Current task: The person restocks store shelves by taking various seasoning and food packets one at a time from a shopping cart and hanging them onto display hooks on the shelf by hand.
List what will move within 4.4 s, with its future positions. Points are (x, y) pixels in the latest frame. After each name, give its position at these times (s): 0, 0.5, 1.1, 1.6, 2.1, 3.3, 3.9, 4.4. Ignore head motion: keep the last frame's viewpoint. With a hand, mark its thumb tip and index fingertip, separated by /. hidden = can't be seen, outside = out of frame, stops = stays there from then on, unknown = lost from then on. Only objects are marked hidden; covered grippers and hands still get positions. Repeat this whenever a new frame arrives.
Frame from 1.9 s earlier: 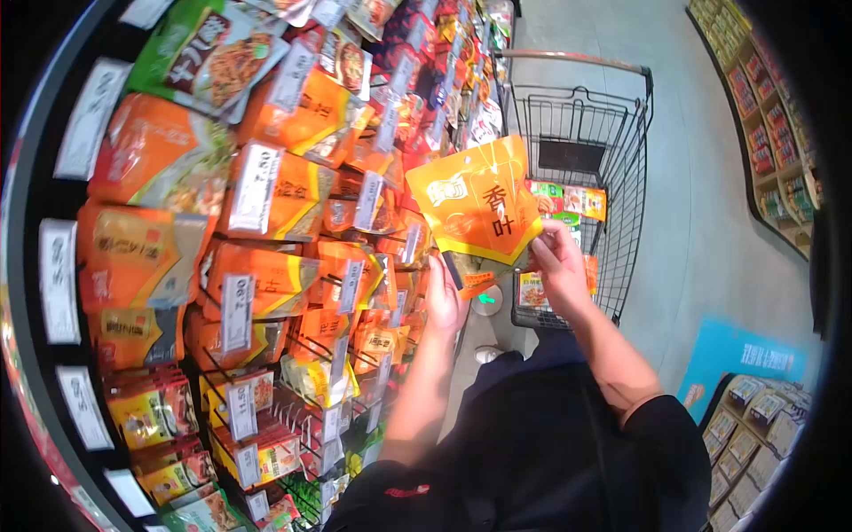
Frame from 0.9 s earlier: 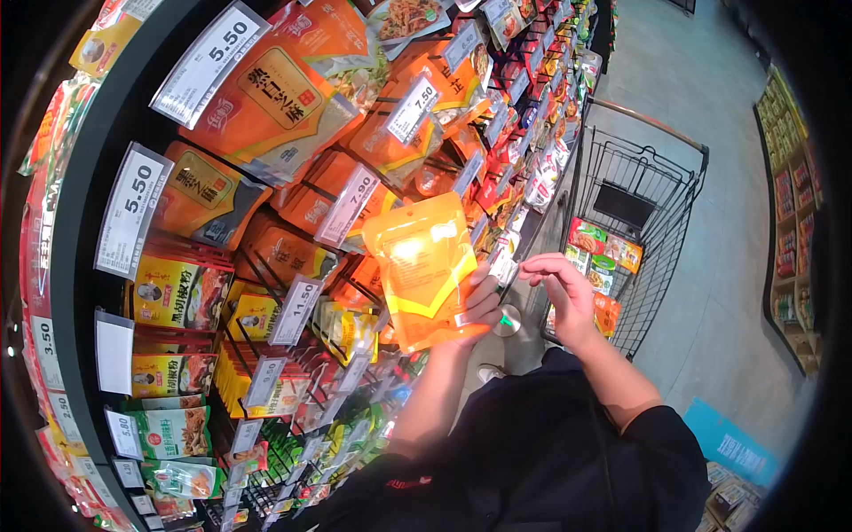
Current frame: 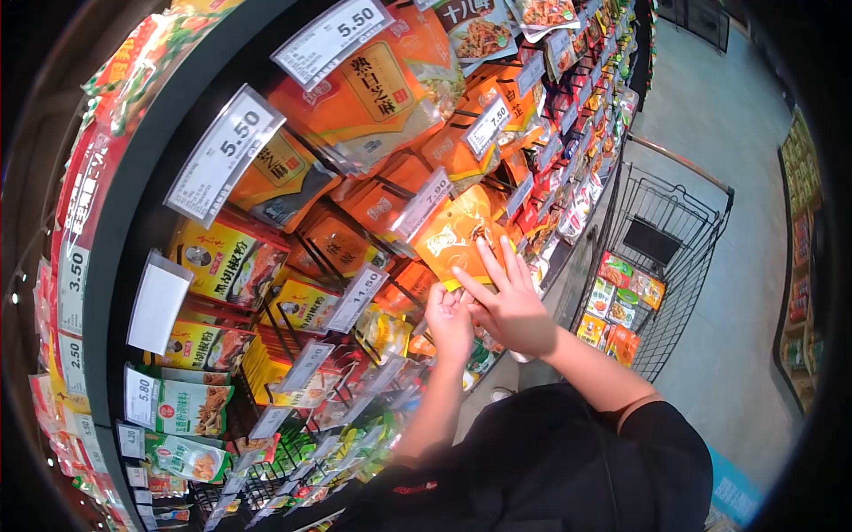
orange bay leaf packet: (466, 242) (433, 228) (427, 224) (422, 224) stops
orange Sichuan peppercorn packet: (622, 344) (622, 344) (622, 344) hidden hidden (628, 337) (623, 336) (651, 279)
left hand: (473, 291)/(460, 286) (440, 277)/(432, 269) (428, 276)/(420, 268) (426, 275)/(419, 264) (441, 308)/(412, 295) (587, 320)/(584, 305) (586, 317)/(584, 301) (589, 283)/(587, 283)
right hand: (475, 310)/(462, 272) (440, 286)/(423, 250) (427, 282)/(410, 247) (424, 285)/(403, 251) (448, 300)/(424, 271) (616, 353)/(630, 354) (615, 353)/(628, 352) (655, 297)/(653, 290)

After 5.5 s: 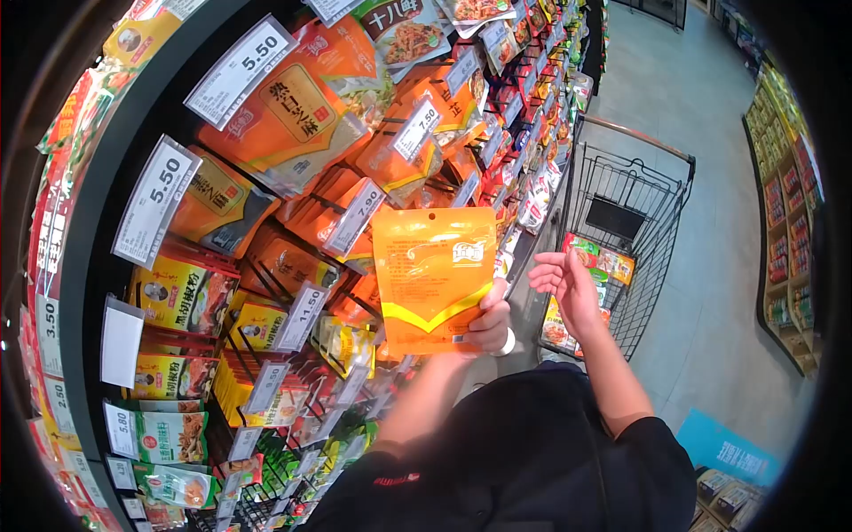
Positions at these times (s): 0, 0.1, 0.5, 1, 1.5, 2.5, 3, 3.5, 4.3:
orange Sichuan peppercorn packet: (434, 279) (440, 278) (524, 264) (450, 298) (343, 320) (329, 308) (299, 289) stops
left hand: (464, 280)/(484, 304) (468, 281)/(485, 307) (478, 272)/(487, 279) (433, 322)/(429, 316) (350, 362)/(343, 352) (338, 351)/(331, 341) (376, 373)/(361, 365) (522, 351)/(527, 335) (553, 305)/(546, 307)
right hand: (575, 250)/(539, 259) (572, 254)/(537, 264) (592, 241)/(558, 236) (491, 281)/(491, 249) (344, 372)/(312, 349) (320, 360)/(292, 332) (405, 358)/(384, 345) (558, 344)/(558, 348) (587, 329)/(608, 332)

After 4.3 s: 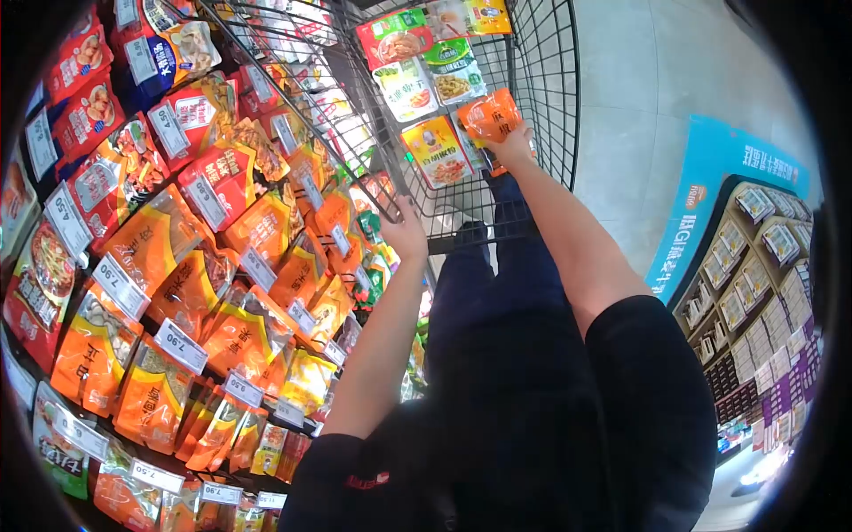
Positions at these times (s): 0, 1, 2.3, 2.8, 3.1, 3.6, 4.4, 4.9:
orange Sichuan peppercorn packet: (491, 125) (473, 149) (357, 474) (356, 482) (354, 460) (295, 472) (270, 469) (244, 472)
left hand: (401, 197)/(398, 198) (397, 202)/(388, 197) (353, 467)/(362, 472) (351, 477)/(363, 480) (343, 460)/(344, 453) (315, 474)/(306, 472) (294, 473)/(284, 469) (319, 468)/(308, 474)
right hand: (486, 145)/(524, 122) (494, 166)/(502, 155) (363, 507)/(355, 500) (356, 482)/(360, 475) (348, 480)/(333, 469) (313, 482)/(283, 489) (294, 481)/(275, 483) (297, 464)/(275, 467)

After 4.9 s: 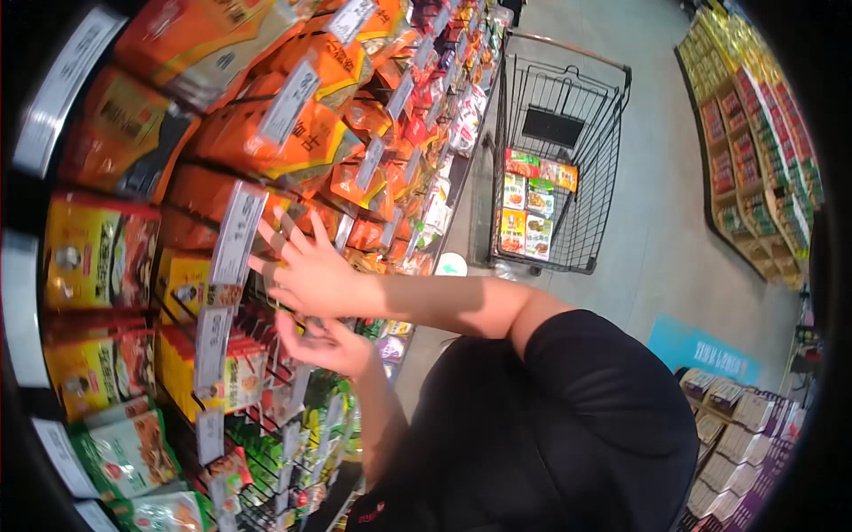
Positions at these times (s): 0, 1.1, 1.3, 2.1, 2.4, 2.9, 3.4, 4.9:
yellow dumpling seasoning packet: (558, 174) (558, 174) (558, 174) (558, 174) (564, 182) (568, 185) (557, 152) (350, 320)
left hand: (324, 309)/(283, 315) (508, 266)/(505, 267) (506, 273)/(503, 277) (492, 263)/(492, 266) (490, 204)/(488, 211) (491, 210)/(492, 218) (494, 209)/(493, 217) (341, 316)/(371, 305)
right hand: (275, 296)/(253, 261) (514, 237)/(524, 239) (519, 234)/(526, 237) (531, 224)/(534, 226) (561, 182)/(562, 188) (565, 175)/(561, 171) (584, 136)/(580, 133) (402, 318)/(372, 317)

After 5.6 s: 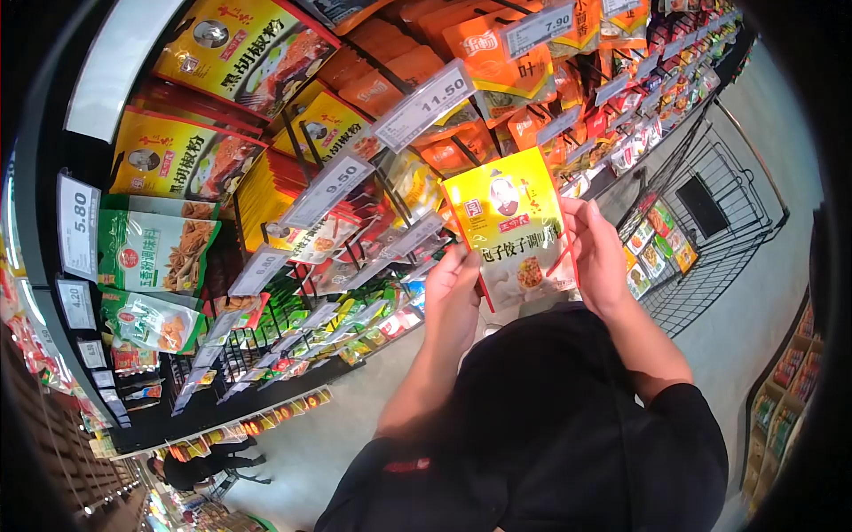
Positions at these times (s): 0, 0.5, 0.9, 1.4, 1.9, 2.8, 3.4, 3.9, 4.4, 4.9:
yellow dumpling seasoning packet: (513, 233) (484, 251) (375, 280) (329, 260) (320, 237) (329, 226) (336, 233) (322, 232) stops
left hand: (475, 255)/(484, 237) (470, 301)/(467, 274) (375, 319)/(367, 298) (327, 314)/(316, 294) (313, 298)/(304, 279) (319, 289)/(311, 275) (329, 293)/(314, 281) (379, 309)/(366, 300) (543, 291)/(537, 280) (633, 249)/(629, 222)
right hand: (591, 201)/(549, 203) (549, 231)/(517, 226) (397, 329)/(369, 304) (311, 316)/(276, 286) (296, 296)/(273, 268) (300, 285)/(284, 257) (373, 285)/(350, 264) (502, 280)/(496, 274) (604, 296)/(605, 296) (659, 278)/(656, 278)

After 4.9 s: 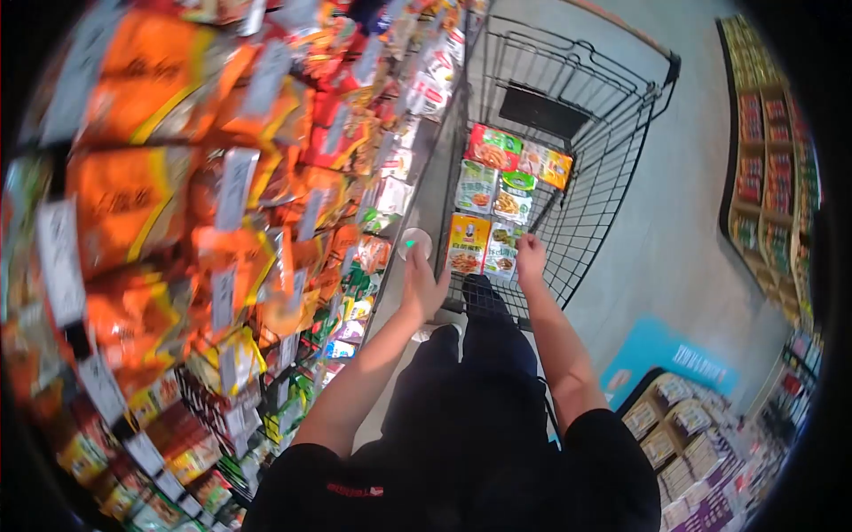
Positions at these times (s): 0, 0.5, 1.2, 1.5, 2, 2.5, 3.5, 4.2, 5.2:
yellow dumpling seasoning packet: (546, 165) (546, 165) (545, 164) (544, 165) (545, 160) (505, 212) (273, 455) (250, 498) (221, 486)
left hand: (444, 266)/(421, 240) (451, 209)/(444, 203) (449, 212)/(443, 210) (449, 213)/(443, 208) (446, 214)/(443, 209) (450, 211)/(441, 205) (255, 444)/(273, 448) (242, 492)/(261, 496) (244, 493)/(232, 483)
right hand: (521, 238)/(518, 238) (550, 185)/(547, 186) (550, 179)/(545, 182) (552, 181)/(547, 182) (550, 166)/(549, 166) (535, 207)/(526, 198) (260, 465)/(261, 462) (251, 463)/(255, 465) (246, 506)/(223, 507)

